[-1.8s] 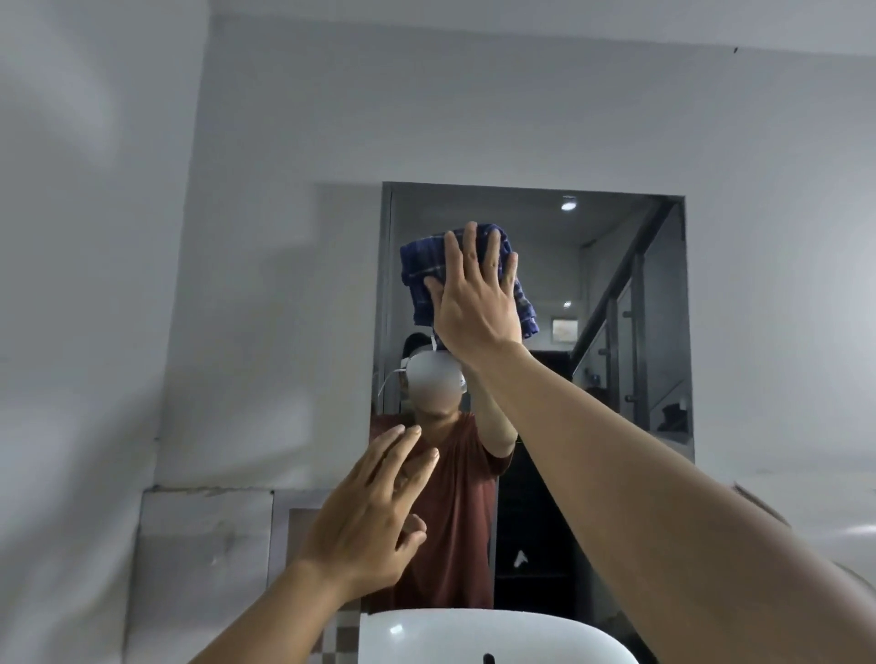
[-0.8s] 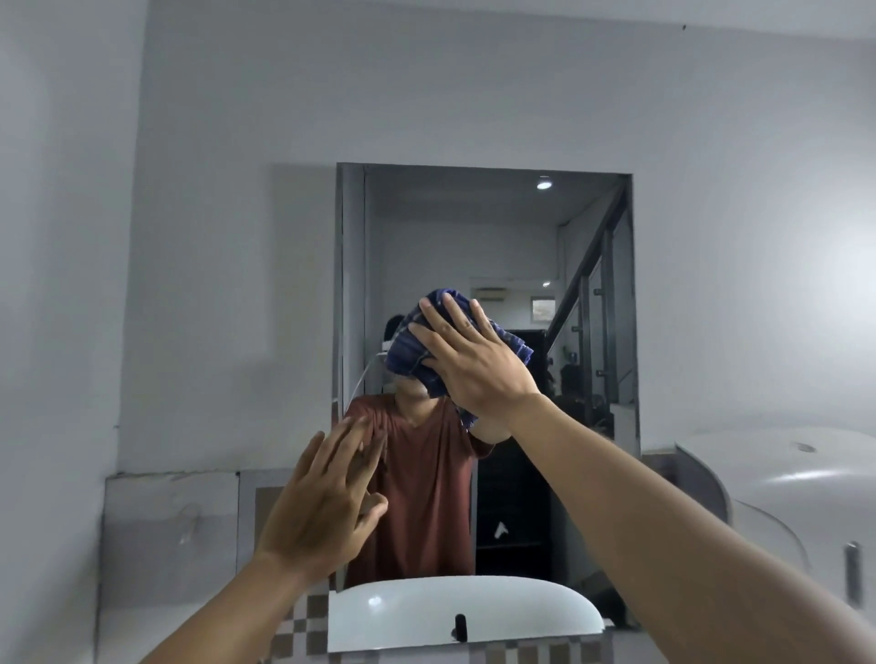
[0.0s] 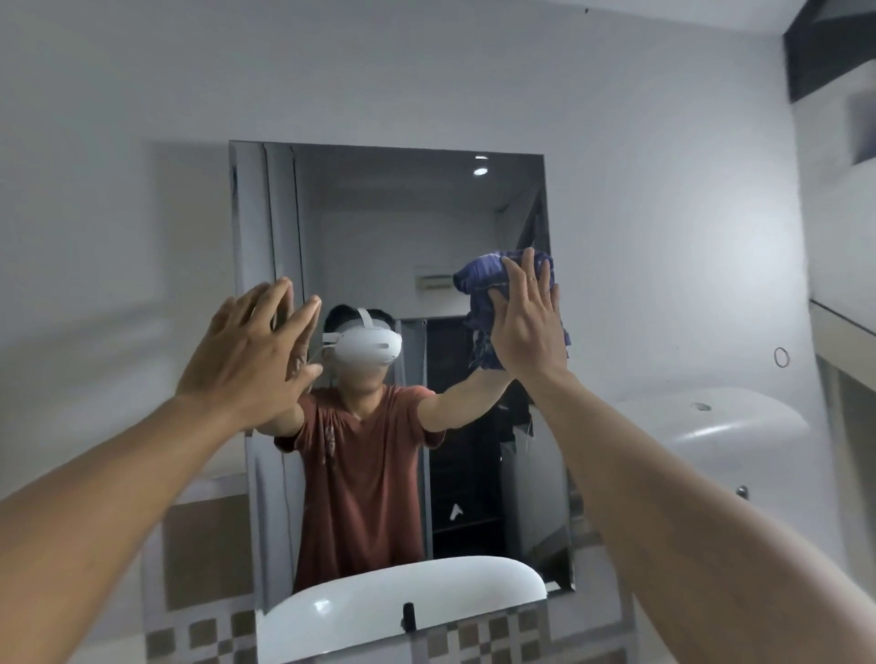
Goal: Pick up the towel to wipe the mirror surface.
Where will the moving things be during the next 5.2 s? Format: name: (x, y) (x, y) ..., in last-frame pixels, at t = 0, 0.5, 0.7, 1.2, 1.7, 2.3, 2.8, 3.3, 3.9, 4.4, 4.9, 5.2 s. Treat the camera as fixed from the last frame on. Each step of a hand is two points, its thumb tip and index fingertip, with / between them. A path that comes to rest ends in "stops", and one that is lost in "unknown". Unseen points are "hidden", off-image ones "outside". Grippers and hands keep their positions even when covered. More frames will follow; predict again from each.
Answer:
blue plaid towel: (517, 304) (522, 368) (515, 389) (413, 383) (295, 429) (350, 489) (467, 425) (519, 459) (445, 486) (309, 542) (361, 561) (450, 510)
left hand: (318, 372)/(307, 297) (319, 378)/(307, 301) (315, 364)/(304, 300) (290, 328)/(289, 267) (290, 325)/(290, 266) (289, 383)/(285, 320) (316, 444)/(307, 370) (317, 448)/(306, 371) (292, 435)/(282, 361) (292, 432)/(292, 362) (294, 431)/(295, 367) (301, 487)/(300, 416)
right hand: (502, 289)/(510, 261) (514, 353)/(524, 324) (509, 376)/(518, 349) (384, 378)/(391, 347) (265, 447)/(263, 405) (334, 511)/(313, 475) (448, 434)/(450, 393) (508, 454)/(523, 417) (425, 492)/(435, 452) (284, 589)/(266, 533) (343, 610)/(316, 549) (447, 535)/(419, 485)

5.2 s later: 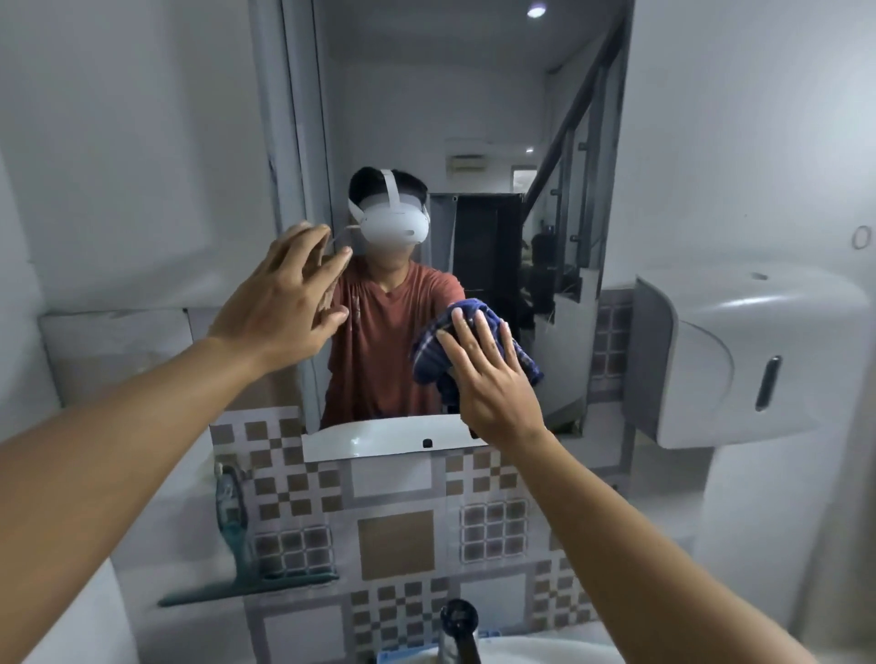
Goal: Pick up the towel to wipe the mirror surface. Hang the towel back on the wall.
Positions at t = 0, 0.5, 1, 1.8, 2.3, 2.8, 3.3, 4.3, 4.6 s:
blue plaid towel: (476, 353) (546, 370) (519, 419) (347, 437) (332, 507) (295, 473) (143, 455) (113, 362) (106, 363)
left hand: (336, 317)/(334, 248) (350, 329)/(347, 255) (332, 312)/(332, 247) (332, 308)/(330, 246) (326, 315)/(325, 259) (258, 429)/(284, 419) (147, 377)/(141, 360) (55, 319)/(91, 303) (66, 330)/(97, 310)
right hand: (471, 375)/(449, 329) (536, 368)/(555, 331) (505, 420)/(528, 383) (329, 469)/(302, 442) (328, 477)/(309, 453) (314, 432)/(290, 400) (226, 407)/(207, 372) (148, 312)/(128, 298) (134, 322)/(137, 318)

